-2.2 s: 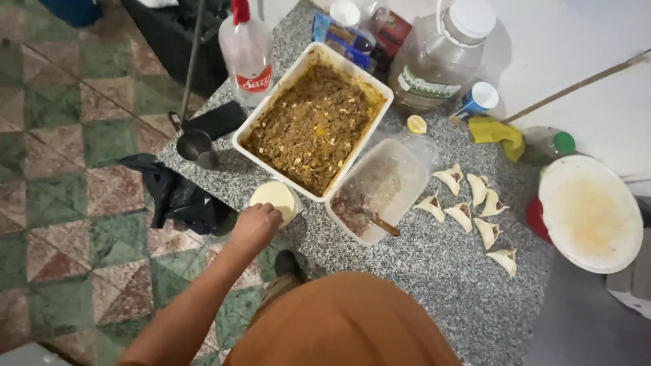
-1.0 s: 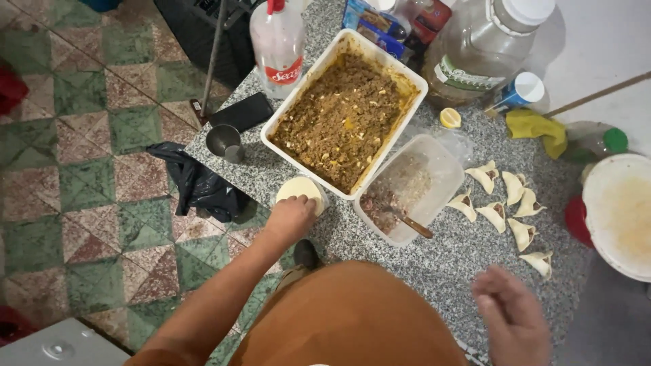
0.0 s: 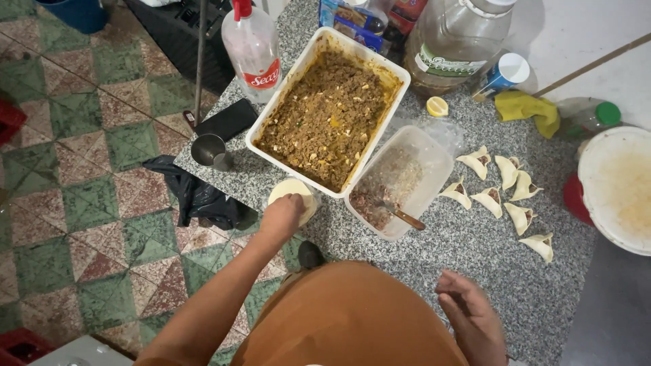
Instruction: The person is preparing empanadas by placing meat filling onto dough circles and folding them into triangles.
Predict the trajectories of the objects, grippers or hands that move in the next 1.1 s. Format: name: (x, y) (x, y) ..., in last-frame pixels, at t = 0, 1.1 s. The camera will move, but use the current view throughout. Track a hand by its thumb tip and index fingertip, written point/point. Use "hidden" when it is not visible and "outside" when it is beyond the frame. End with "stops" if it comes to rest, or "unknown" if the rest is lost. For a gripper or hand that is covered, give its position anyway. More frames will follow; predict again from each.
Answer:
left hand: (303, 217)/(298, 210) (296, 201)/(291, 205)

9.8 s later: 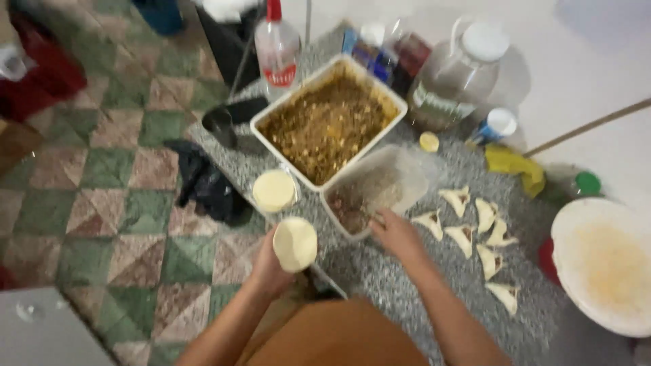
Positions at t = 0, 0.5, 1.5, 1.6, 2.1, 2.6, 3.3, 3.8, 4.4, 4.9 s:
round dough circle: (295, 244) (305, 210) (314, 199) (313, 200) (312, 204) (308, 203) (314, 189) (309, 214) stops
wooden-handled fork: (372, 218) (358, 199) (375, 209) (370, 212) (365, 226) (379, 211) (398, 200) (361, 205) (375, 202) (363, 221)
left hand: (281, 223)/(301, 225) (296, 187)/(310, 194) (304, 174)/(321, 182) (304, 174)/(321, 182) (301, 178)/(319, 184) (292, 184)/(305, 186) (295, 170)/(323, 169) (296, 187)/(317, 192) (298, 187)/(318, 194) (296, 192)/(320, 196)
right hand: (370, 223)/(377, 212) (372, 205)/(360, 200) (392, 211)/(385, 212) (384, 218)/(378, 219) (380, 235)/(373, 230) (400, 229)/(389, 217) (415, 223)/(413, 206) (366, 214)/(359, 207) (379, 207)/(368, 199) (369, 235)/(361, 228)

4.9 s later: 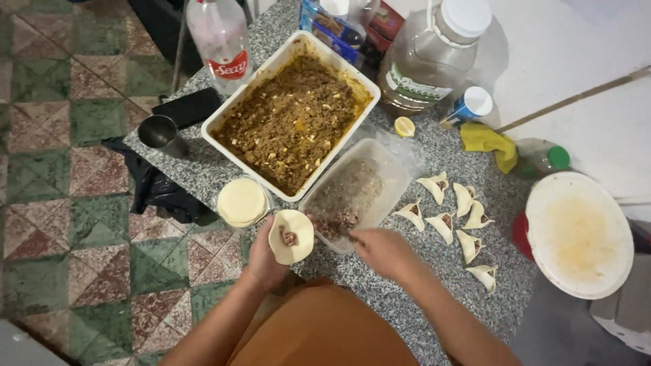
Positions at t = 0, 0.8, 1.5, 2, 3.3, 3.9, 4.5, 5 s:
round dough circle: (291, 237) (289, 243) (274, 235) (272, 231) (300, 197) (275, 220) (277, 223) (288, 215)
wooden-handled fork: (349, 237) (330, 238) (336, 245) (335, 241) (327, 208) (344, 209) (335, 229) (310, 223)
left hand: (271, 212)/(298, 211) (272, 220)/(297, 219) (251, 219)/(263, 214) (249, 217)/(258, 211) (274, 177)/(306, 169) (246, 205)/(275, 192) (252, 205)/(280, 195) (260, 195)/(292, 185)
right hand: (357, 250)/(347, 240) (344, 252)/(341, 239) (348, 258)/(342, 240) (351, 260)/(344, 239) (353, 249)/(343, 225) (355, 217)/(344, 206) (345, 234)/(340, 225) (337, 254)/(326, 230)

